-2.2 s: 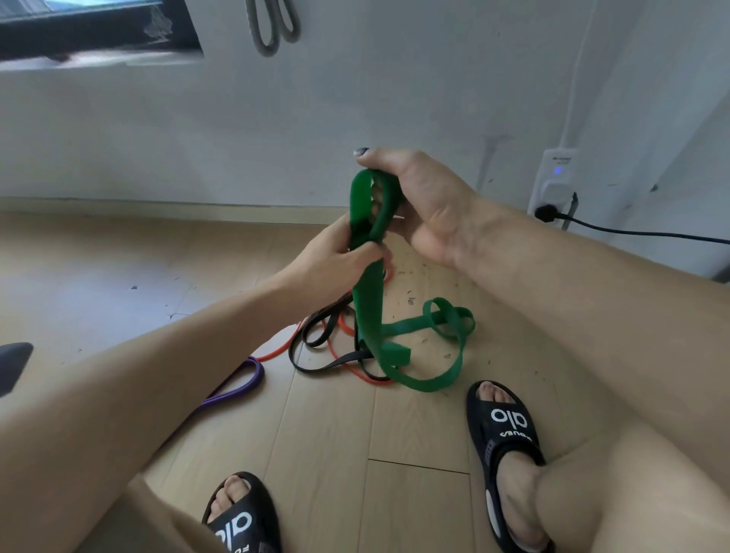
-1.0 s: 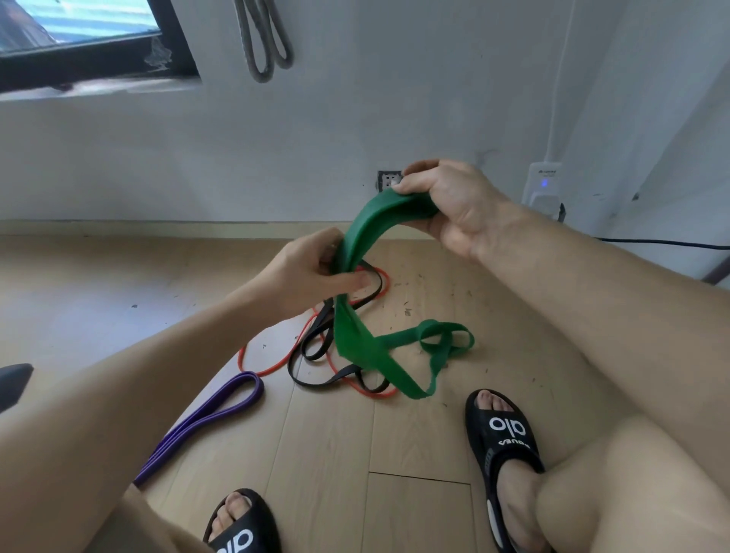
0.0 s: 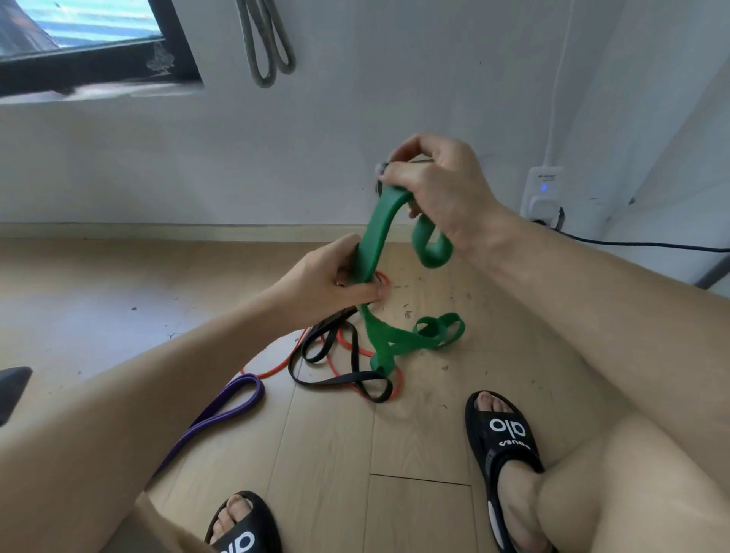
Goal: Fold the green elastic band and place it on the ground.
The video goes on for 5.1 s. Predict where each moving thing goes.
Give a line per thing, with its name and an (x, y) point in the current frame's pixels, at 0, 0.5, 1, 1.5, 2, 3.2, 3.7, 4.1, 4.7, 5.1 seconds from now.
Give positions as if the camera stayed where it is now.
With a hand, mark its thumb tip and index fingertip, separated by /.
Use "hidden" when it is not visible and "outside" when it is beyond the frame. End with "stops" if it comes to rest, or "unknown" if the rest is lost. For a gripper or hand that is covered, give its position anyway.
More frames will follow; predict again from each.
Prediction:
green elastic band: (368, 268) (364, 317) (374, 320) (386, 253) (360, 309) (294, 339) (327, 246) (303, 343) (336, 247) (333, 259)
left hand: (387, 290)/(369, 275) (385, 271)/(380, 256) (389, 271)/(377, 260) (380, 296)/(369, 290) (379, 252)/(372, 234) (345, 285)/(341, 280) (345, 282)/(331, 274) (352, 266)/(337, 267) (336, 300)/(306, 296) (352, 271)/(338, 275)
right hand: (376, 168)/(386, 173) (350, 173)/(345, 203) (321, 193)/(345, 215) (411, 117)/(429, 163) (342, 193)/(350, 238) (306, 230)/(322, 252) (373, 206)/(385, 221) (334, 208)/(357, 256) (346, 190)/(377, 223) (316, 232)/(338, 269)

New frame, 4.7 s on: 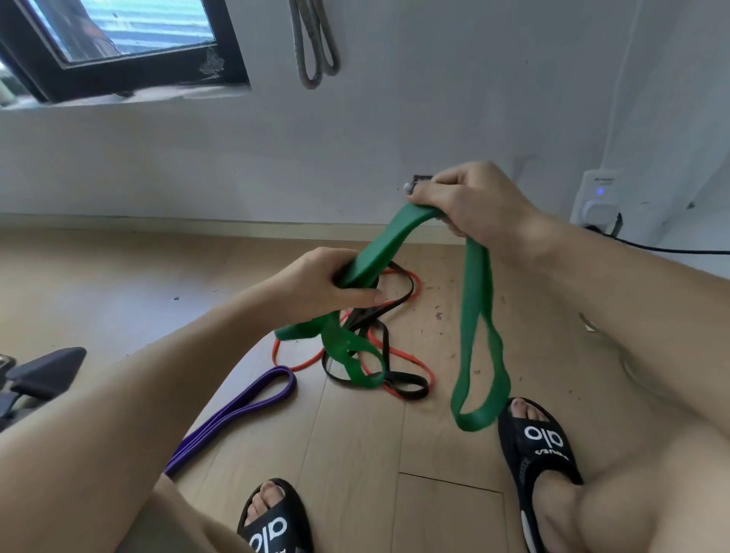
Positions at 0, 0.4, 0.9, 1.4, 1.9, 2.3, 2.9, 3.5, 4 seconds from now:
green elastic band: (388, 242) (384, 253) (405, 253) (390, 276) (417, 240) (410, 314) (395, 257) (410, 247) (421, 264)
left hand: (383, 294)/(356, 289) (402, 266)/(387, 269) (390, 284)/(379, 285) (386, 309)/(372, 297) (340, 277)/(319, 282) (385, 334)/(382, 284) (407, 297)/(394, 280) (394, 281)/(387, 278) (403, 271)/(387, 273)
right hand: (401, 186)/(430, 219) (371, 226)/(387, 264) (384, 227)/(398, 256) (388, 234)/(413, 249) (427, 213)/(453, 221) (393, 233)/(412, 245) (389, 234)/(421, 251) (423, 225)/(459, 239) (392, 238)/(403, 269)

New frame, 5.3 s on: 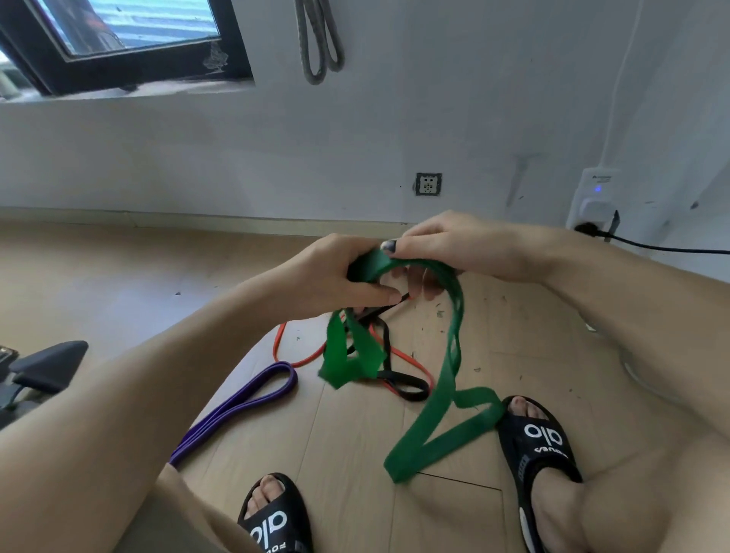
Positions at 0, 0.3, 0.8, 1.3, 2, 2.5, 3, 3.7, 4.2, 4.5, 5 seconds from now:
green elastic band: (451, 291) (459, 268) (462, 311) (434, 322) (436, 274) (429, 356) (415, 333) (409, 232) (425, 328) (393, 257) (388, 244)
left hand: (395, 295)/(388, 281) (368, 318)/(369, 289) (364, 282)/(354, 287) (349, 327)/(358, 300) (290, 243)/(286, 242) (395, 311)/(396, 281) (374, 255)/(364, 250) (351, 334)/(346, 300) (379, 275)/(373, 266) (343, 271)/(340, 269) (372, 323)/(389, 271)
right hand: (383, 247)/(395, 276) (414, 220)/(440, 236) (400, 256)/(402, 274) (385, 261)/(405, 262) (425, 250)/(450, 243) (368, 286)/(379, 286) (405, 317)/(401, 291) (405, 251)/(398, 224) (420, 285)/(396, 257) (422, 294)/(415, 263) (400, 273)/(368, 232)

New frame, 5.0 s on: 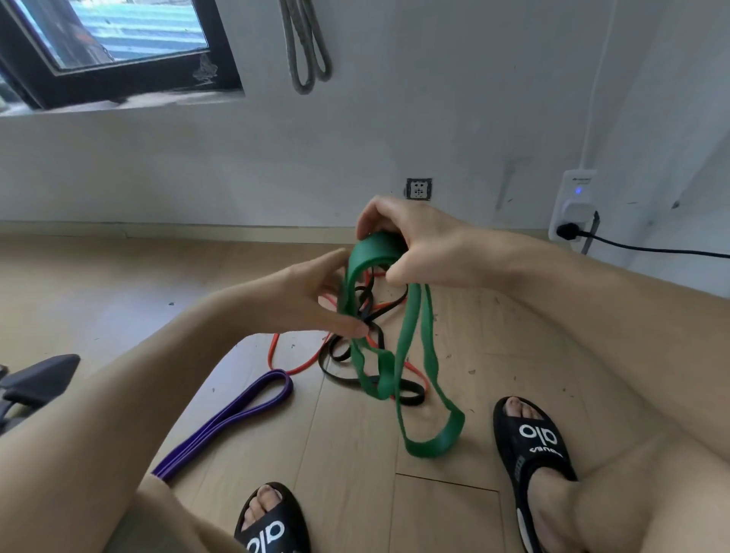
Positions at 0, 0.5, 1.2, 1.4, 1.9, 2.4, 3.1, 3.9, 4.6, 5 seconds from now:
green elastic band: (376, 251) (378, 263) (371, 254) (371, 256) (361, 255) (366, 321) (382, 326) (369, 320) (371, 293) (368, 272)
left hand: (363, 329)/(379, 277) (362, 275)/(360, 270) (364, 289)/(360, 281) (364, 297)/(359, 280) (378, 312)/(370, 286) (379, 297)/(379, 282) (400, 293)/(394, 267) (402, 289)/(394, 271) (396, 310)/(382, 294) (374, 300)/(353, 302)
right hand: (389, 279)/(357, 240) (402, 314)/(390, 286) (376, 270)/(361, 235) (369, 272)/(358, 230) (369, 276)/(347, 233) (352, 255)/(346, 219) (343, 232)/(344, 219) (367, 216)/(385, 199) (392, 185)/(415, 172) (441, 192)/(447, 189)

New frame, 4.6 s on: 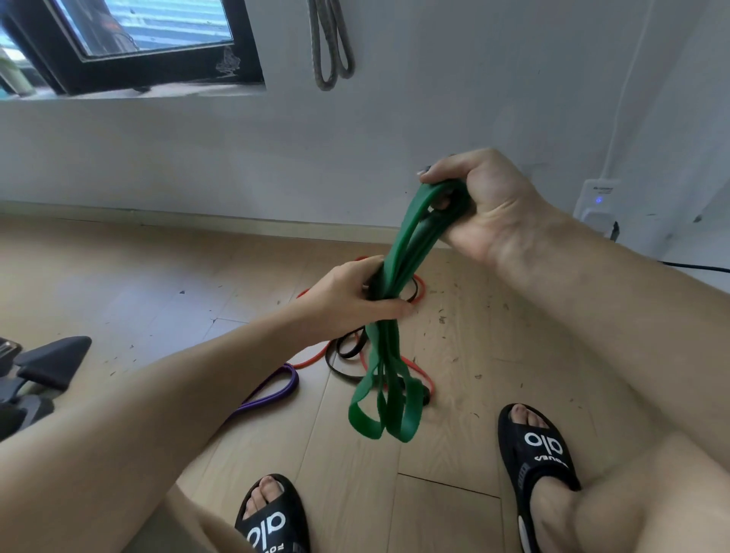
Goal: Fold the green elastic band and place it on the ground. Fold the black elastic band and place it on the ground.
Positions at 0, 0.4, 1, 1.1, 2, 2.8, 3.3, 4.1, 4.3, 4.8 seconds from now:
green elastic band: (388, 291) (387, 268) (321, 308) (291, 308) (79, 452) (176, 451) (179, 455) (179, 456) (182, 455) (186, 444)
left hand: (411, 309)/(397, 292) (389, 297)/(368, 298) (347, 326)/(324, 314) (316, 334)/(299, 310) (121, 530)/(115, 534) outside outside outside outside outside
right hand: (416, 184)/(440, 171) (463, 193)/(469, 191) (364, 310)/(354, 299) (350, 295)/(347, 297) (276, 401)/(278, 387) (284, 424)/(281, 418) (284, 421)/(282, 414) (293, 412)/(289, 409) (294, 423)/(286, 409) (289, 423)/(270, 403)

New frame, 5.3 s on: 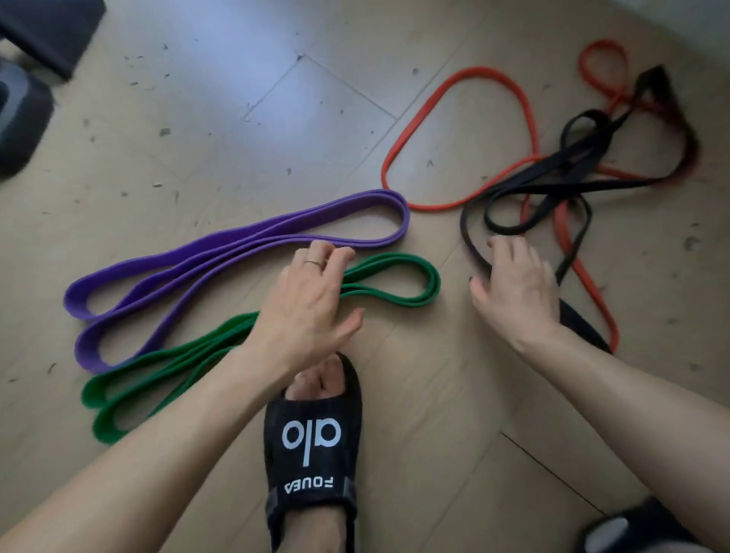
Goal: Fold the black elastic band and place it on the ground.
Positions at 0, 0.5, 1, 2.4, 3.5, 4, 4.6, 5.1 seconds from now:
black elastic band: (565, 182) (618, 181) outside hidden hidden hidden hidden hidden
left hand: (360, 312)/(349, 256) (474, 298)/(506, 225) unknown
right hand: (476, 275)/(491, 245) (517, 266)/(514, 281) unknown

